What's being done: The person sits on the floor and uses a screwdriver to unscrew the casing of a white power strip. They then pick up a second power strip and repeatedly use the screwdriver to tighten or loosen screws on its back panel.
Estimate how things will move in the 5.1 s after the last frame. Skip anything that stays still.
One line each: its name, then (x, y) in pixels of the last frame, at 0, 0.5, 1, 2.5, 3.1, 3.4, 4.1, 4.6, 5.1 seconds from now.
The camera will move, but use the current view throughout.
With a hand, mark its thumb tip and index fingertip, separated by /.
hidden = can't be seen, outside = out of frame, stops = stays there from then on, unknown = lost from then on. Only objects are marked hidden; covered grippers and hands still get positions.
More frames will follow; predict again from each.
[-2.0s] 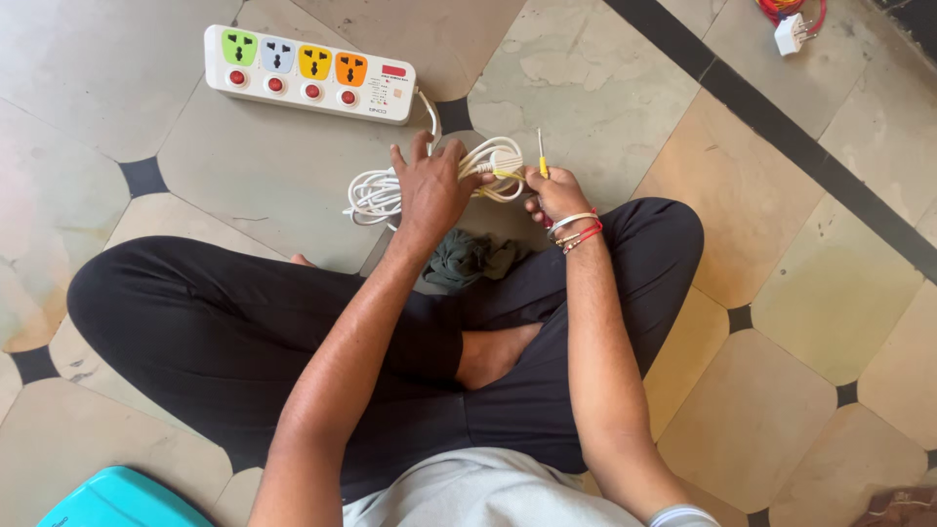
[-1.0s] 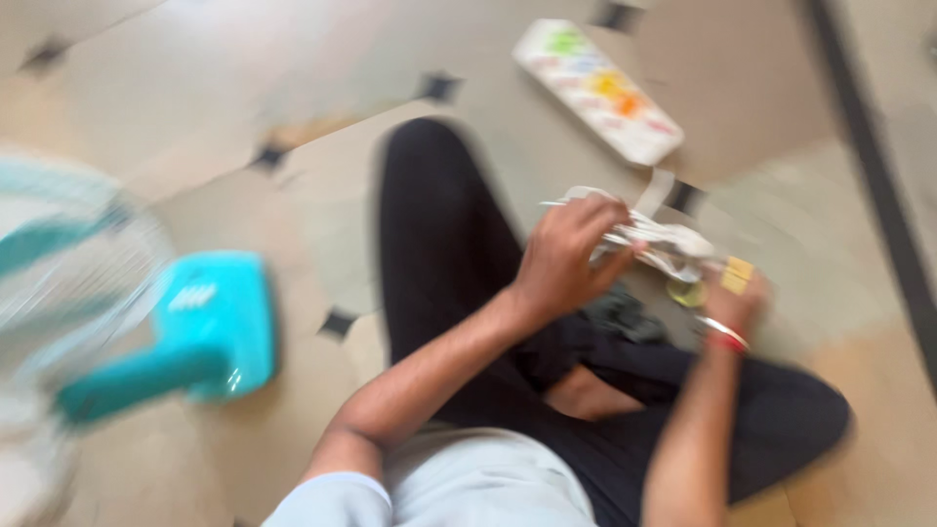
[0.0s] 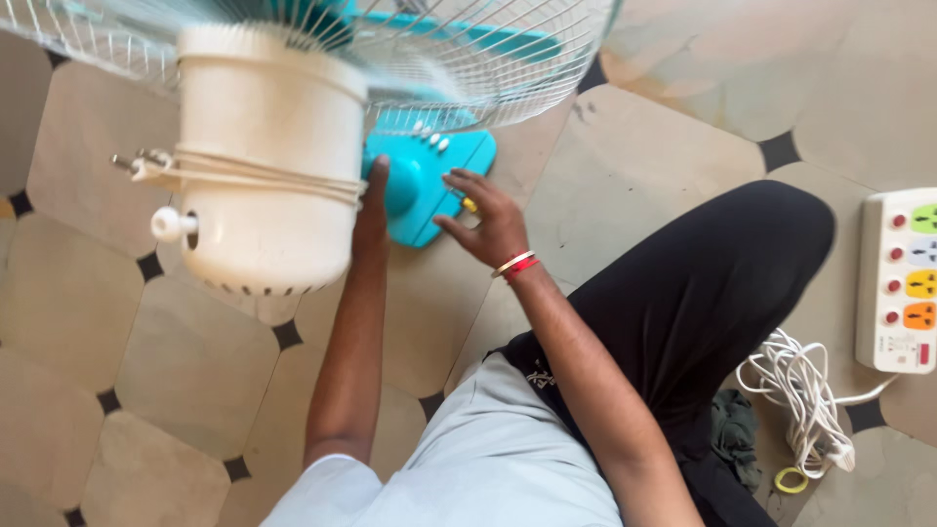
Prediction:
yellow and red screwdriver: (468, 205) (600, 196) outside hidden hidden outside outside outside outside
teal and white table fan: (344, 124) (568, 8) outside outside outside outside outside outside outside
left hand: (382, 158)/(362, 142) (582, 128)/(568, 87) outside outside outside outside outside outside outside
right hand: (439, 220)/(447, 176) (562, 189)/(620, 146) outside outside outside outside outside outside outside

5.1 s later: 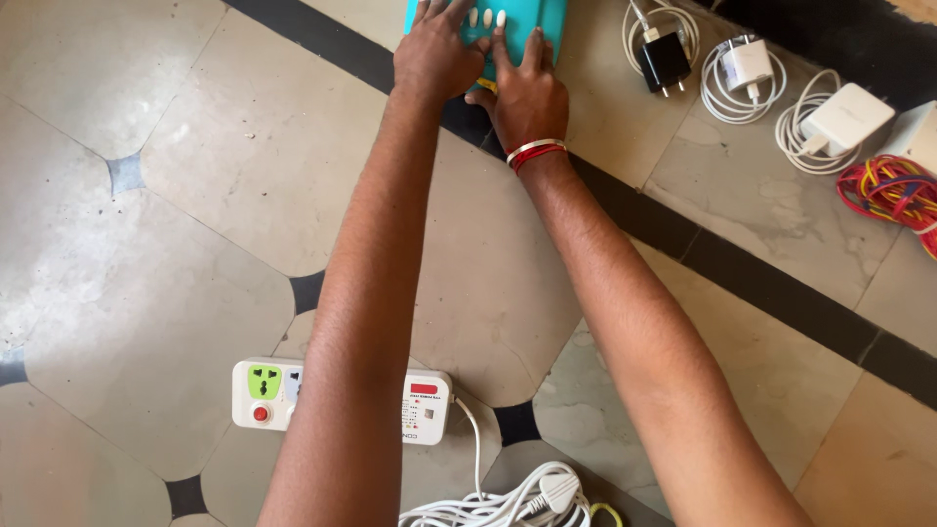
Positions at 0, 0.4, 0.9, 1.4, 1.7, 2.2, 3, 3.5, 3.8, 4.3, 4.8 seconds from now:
coiled white cord with plug: (498, 504) (498, 504) (498, 504) (498, 504) (498, 504) outside outside (572, 518) (557, 495) (551, 491) (549, 496)
yellow and red screwdriver: (486, 85) (492, 136) (502, 147) (610, 319) (566, 411) (608, 403) (631, 429) (648, 478) (642, 475) stops
teal and white table fan: (486, 26) (484, 36) (484, 17) (566, 199) (566, 199) (566, 199) (566, 199) hidden hidden hidden hidden
left hand: (484, 43)/outside (486, 90)/(387, 63) (433, 59)/(377, 41) (516, 401)/(496, 368) (540, 403)/(515, 381) (581, 500)/(545, 453) (562, 468)/(545, 445) (639, 508)/(584, 450) (630, 525)/(582, 451) (611, 512)/(583, 451) (608, 505)/(588, 464)
right hand: (469, 100)/(497, 23) (484, 132)/(505, 80) (502, 152)/(509, 99) (595, 325)/(605, 302) (550, 413)/(556, 382) (590, 418)/(601, 392) (620, 437)/(621, 417) (634, 489)/(629, 446) (629, 492)/(626, 442) (625, 484)/(622, 434) (629, 486)/(627, 430)

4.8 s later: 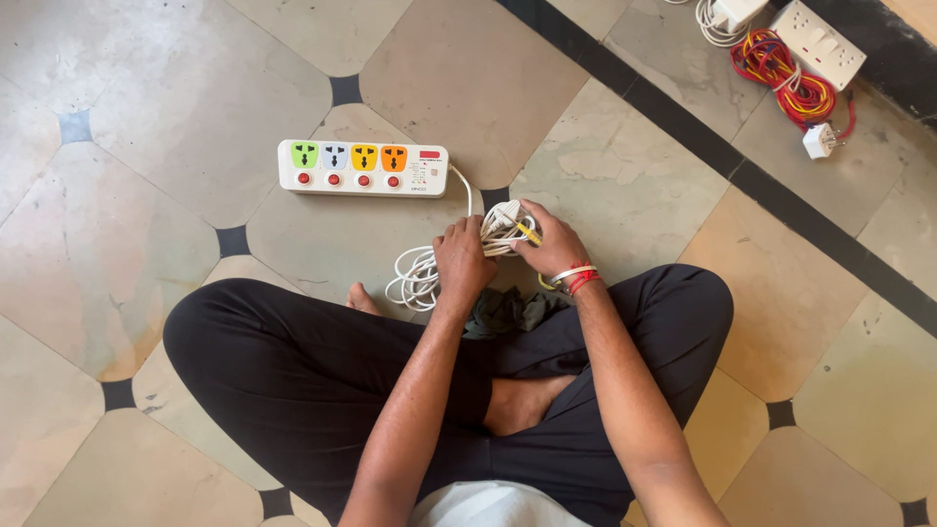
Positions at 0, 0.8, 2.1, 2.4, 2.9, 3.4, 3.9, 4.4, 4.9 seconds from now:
coiled white cord with plug: (461, 255) (465, 257) (471, 256) (471, 255) (471, 256) (473, 247) (537, 201) (536, 218) (529, 208)
yellow and red screwdriver: (529, 233) (526, 235) (526, 235) (527, 237) (533, 229) (547, 211) (616, 185) (570, 193) (571, 185)
left hand: (489, 255)/(481, 222) (485, 253)/(482, 227) (487, 257)/(483, 230) (488, 257)/(483, 230) (490, 255)/(482, 230) (486, 256)/(480, 219) (502, 236)/(474, 197) (505, 235)/(488, 229) (507, 232)/(507, 220)
right hand: (513, 244)/(523, 199) (515, 244)/(524, 200) (515, 246)/(525, 197) (517, 246)/(525, 195) (515, 243)/(525, 197) (517, 226)/(536, 194) (589, 171)/(599, 164) (550, 197)/(557, 163) (556, 182)/(567, 165)

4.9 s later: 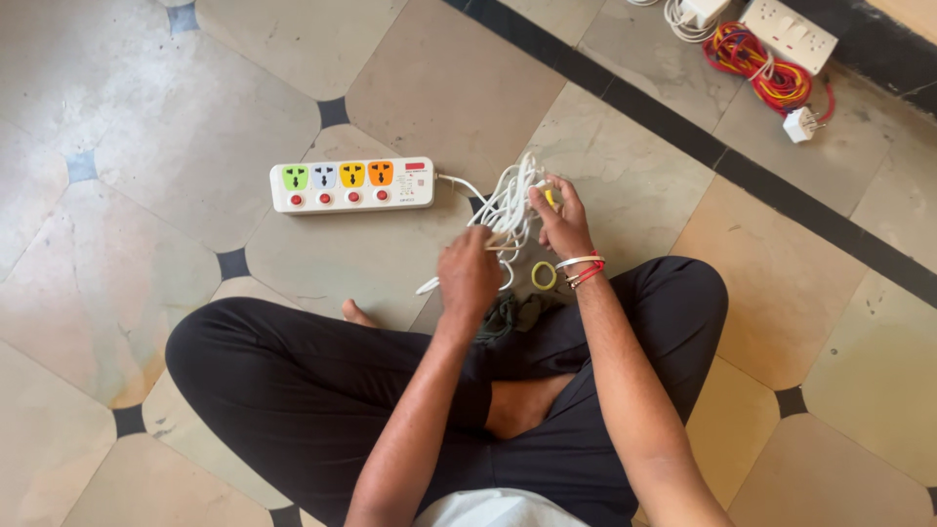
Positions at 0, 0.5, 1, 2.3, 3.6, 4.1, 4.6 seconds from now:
white power strip with coloured sockets: (351, 184) (351, 184) (351, 184) (389, 192) (375, 211) (392, 221) (432, 223)
coiled white cord with plug: (501, 220) (531, 201) (514, 211) (515, 205) (506, 215) (507, 214) (512, 205)
yellow and red screwdriver: (550, 201) (583, 189) (563, 190) (550, 190) (538, 202) (536, 205) (507, 209)
left hand: (491, 248)/(489, 237) (527, 265)/(508, 236) (414, 246)/(399, 190) (414, 195)/(393, 171) (387, 214)/(364, 169) (419, 243)/(396, 173) (400, 210)/(430, 213)
right hand: (535, 199)/(546, 183) (554, 188)/(583, 160) (541, 189)/(569, 158) (527, 194)/(538, 173) (517, 208)/(528, 182) (515, 210)/(527, 184) (500, 218)/(501, 189)

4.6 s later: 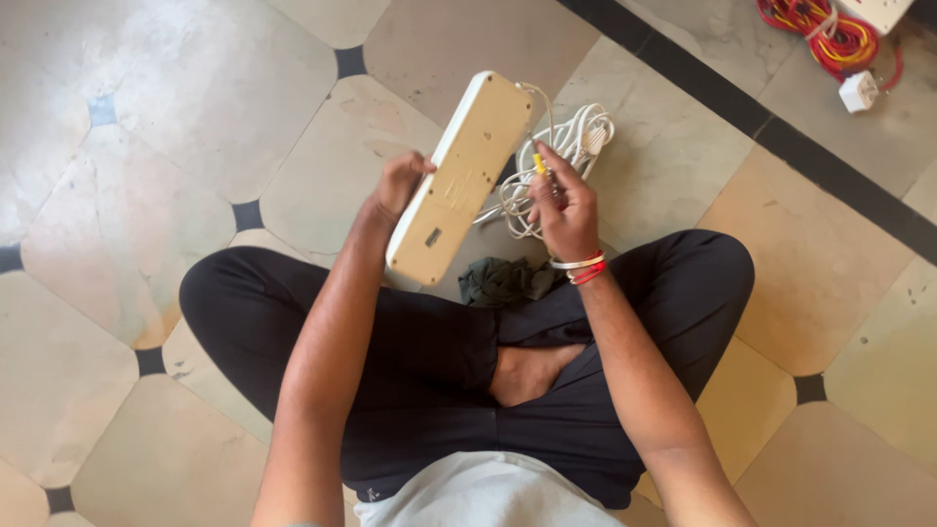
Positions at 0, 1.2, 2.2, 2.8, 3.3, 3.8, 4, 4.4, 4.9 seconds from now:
white power strip with coloured sockets: (460, 179) (470, 224) (465, 213) (465, 214) (465, 216) (450, 195) (427, 199) (413, 200) (413, 200)
yellow and red screwdriver: (542, 167) (527, 192) (520, 185) (510, 177) (505, 176) (567, 176) (543, 170) (516, 171) (451, 188)
left hand: (427, 161)/(459, 165) (494, 199)/(495, 192) (487, 178)/(477, 163) (490, 181)/(478, 163) (493, 185)/(479, 165) (465, 155)/(451, 136) (433, 145)/(413, 139) (453, 146)/(458, 138) (437, 154)/(446, 166)
right hand: (533, 177)/(537, 143) (523, 209)/(528, 183) (515, 184)/(529, 180) (499, 183)/(524, 163) (494, 181)/(512, 170) (601, 165)/(594, 162) (574, 164)/(569, 168) (528, 187)/(537, 186) (453, 206)/(463, 195)

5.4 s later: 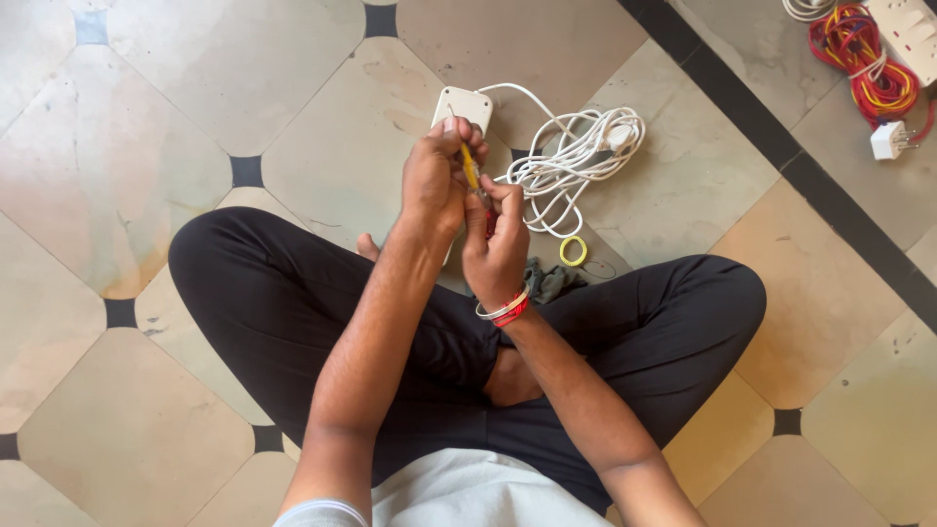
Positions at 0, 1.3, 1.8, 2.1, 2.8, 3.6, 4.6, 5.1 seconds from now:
yellow and red screwdriver: (471, 171) (478, 178) (513, 182) (517, 175) (508, 177) (527, 179) (543, 205) (527, 193)
left hand: (459, 128)/(464, 135) (457, 109)/(469, 130) (498, 134)/(529, 148) (510, 139)/(526, 145) (490, 122)/(506, 133) (519, 144)/(531, 160) (525, 143)/(564, 157) (511, 144)/(524, 167)
right hand: (473, 198)/(481, 190) (502, 194)/(469, 199) (538, 191)/(503, 207) (515, 191)/(509, 193) (504, 191)/(509, 191) (529, 187)/(533, 193) (562, 205)/(530, 223) (534, 202)/(521, 175)

